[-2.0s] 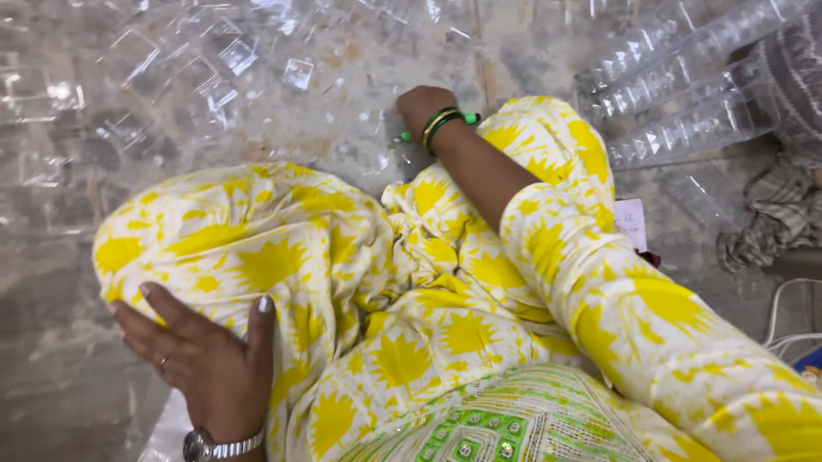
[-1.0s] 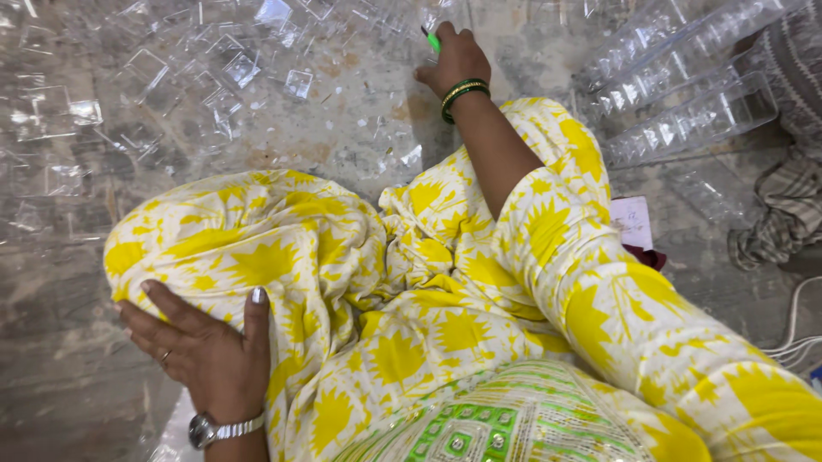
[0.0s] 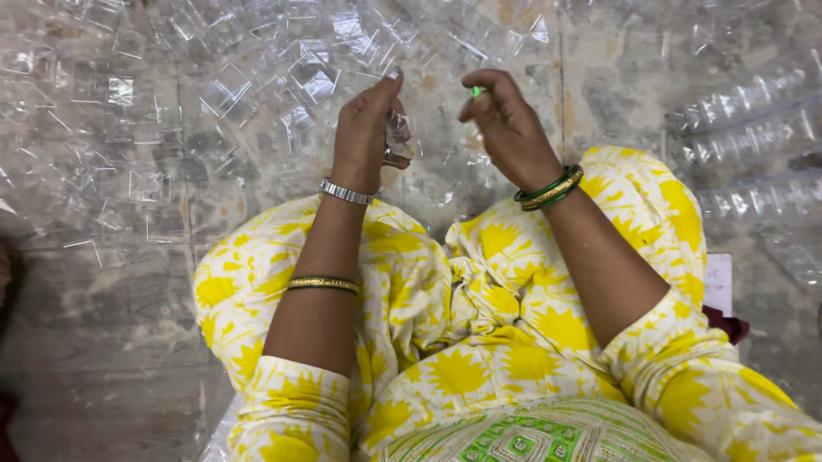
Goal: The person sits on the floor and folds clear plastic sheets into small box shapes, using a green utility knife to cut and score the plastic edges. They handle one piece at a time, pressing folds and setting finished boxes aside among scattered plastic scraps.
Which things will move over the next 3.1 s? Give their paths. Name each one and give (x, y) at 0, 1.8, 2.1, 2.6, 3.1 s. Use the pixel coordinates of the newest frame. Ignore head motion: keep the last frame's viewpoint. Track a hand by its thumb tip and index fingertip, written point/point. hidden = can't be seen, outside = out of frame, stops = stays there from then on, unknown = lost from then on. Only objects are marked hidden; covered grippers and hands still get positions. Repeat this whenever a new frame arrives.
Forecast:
green utility knife: (478, 94) (585, 22) (550, 51) (514, 147) hidden
left hand: (389, 76)/(399, 113) (436, 115)/(412, 89) (439, 118)/(418, 96) (412, 91)/(440, 114) (413, 93)/(446, 125)
right hand: (471, 106)/(465, 87) (582, 25)/(590, 6) (538, 61)/(544, 48) (482, 150)/(477, 132) (488, 118)/(483, 142)

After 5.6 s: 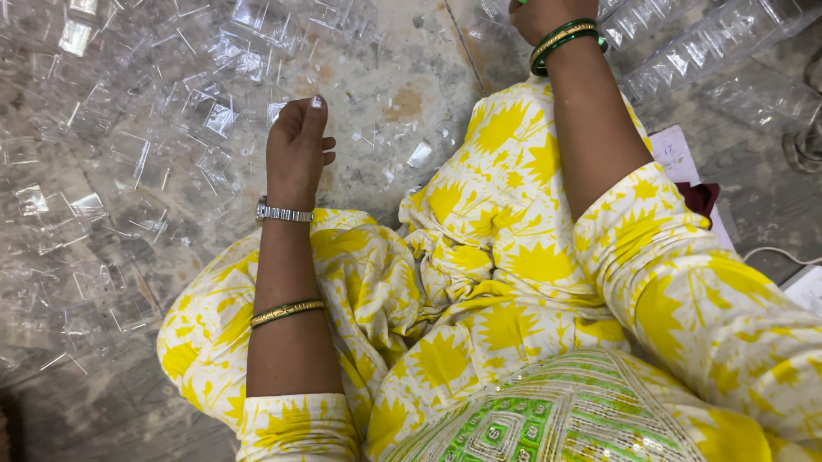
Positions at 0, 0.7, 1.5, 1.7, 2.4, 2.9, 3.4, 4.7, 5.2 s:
green utility knife: hidden hidden (381, 67) (436, 46) (408, 70) (419, 39) (375, 57) (412, 40) (417, 55)
clear plastic box: hidden hidden hidden (398, 85) (414, 132) (373, 87) (304, 117) (375, 76) hidden
left hand: (319, 102)/(324, 109) (332, 111)/(331, 117) (333, 121)/(318, 119) (333, 123)/(319, 122) (338, 128)/(326, 126) (308, 97)/(311, 98) (270, 99)/(302, 112) (312, 90)/(298, 63) (325, 99)/(292, 81)

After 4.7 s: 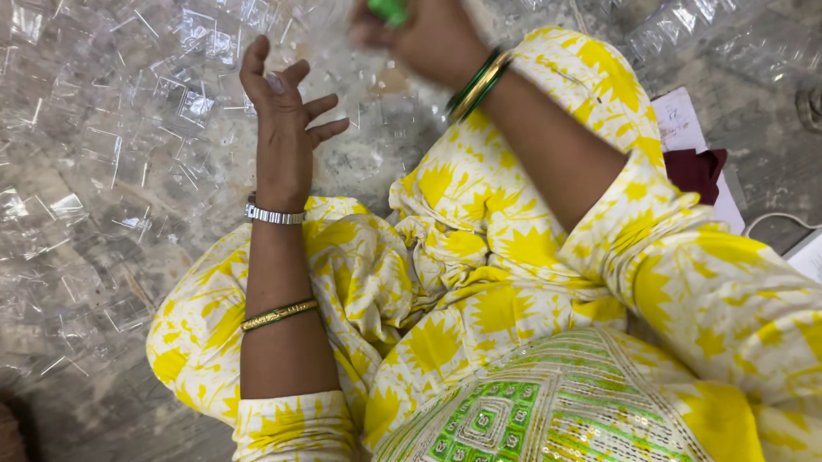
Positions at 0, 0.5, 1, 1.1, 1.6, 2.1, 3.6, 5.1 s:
green utility knife: (388, 10) (395, 27) (401, 41) (402, 44) (368, 45) (343, 66) (358, 71) hidden
clear plastic box: hidden (394, 113) (394, 113) (394, 113) (320, 89) (303, 116) (262, 99) hidden
left hand: (276, 76)/(260, 44) (294, 85)/(258, 65) (303, 94)/(274, 76) (304, 94)/(282, 80) (262, 80)/(275, 88) (245, 77)/(299, 99) (227, 82)/(255, 81) (244, 77)/(266, 81)

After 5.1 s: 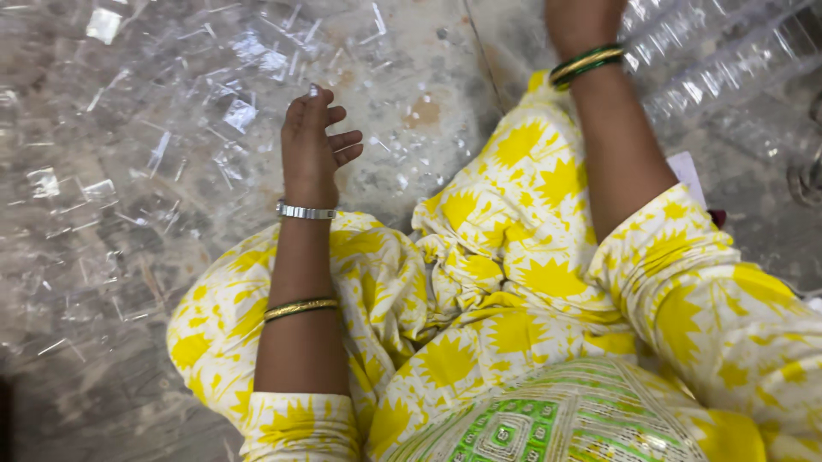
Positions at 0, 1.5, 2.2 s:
clear plastic box: hidden (287, 82) (345, 116)
left hand: (316, 91)/(329, 97) (305, 101)/(289, 96) (310, 97)/(324, 126)

